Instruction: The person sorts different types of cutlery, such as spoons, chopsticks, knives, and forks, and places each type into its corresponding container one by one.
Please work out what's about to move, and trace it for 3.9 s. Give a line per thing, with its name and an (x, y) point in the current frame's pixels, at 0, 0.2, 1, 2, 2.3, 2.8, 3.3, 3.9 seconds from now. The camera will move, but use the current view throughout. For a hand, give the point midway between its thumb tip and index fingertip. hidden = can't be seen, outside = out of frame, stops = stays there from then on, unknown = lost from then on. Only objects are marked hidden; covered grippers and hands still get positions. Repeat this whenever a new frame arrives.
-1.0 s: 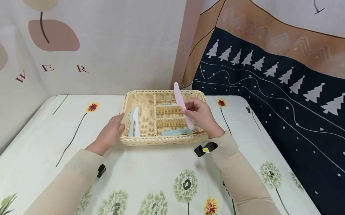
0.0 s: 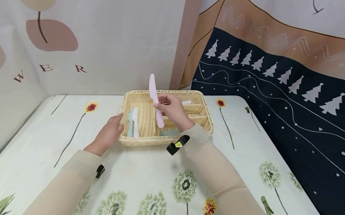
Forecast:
pink plastic knife: (156, 101) (151, 100) (137, 107) (136, 116) (136, 117) (135, 121) stops
right hand: (150, 101) (145, 100) (131, 106) (131, 115) (132, 115) (135, 116) (131, 109) (145, 97)

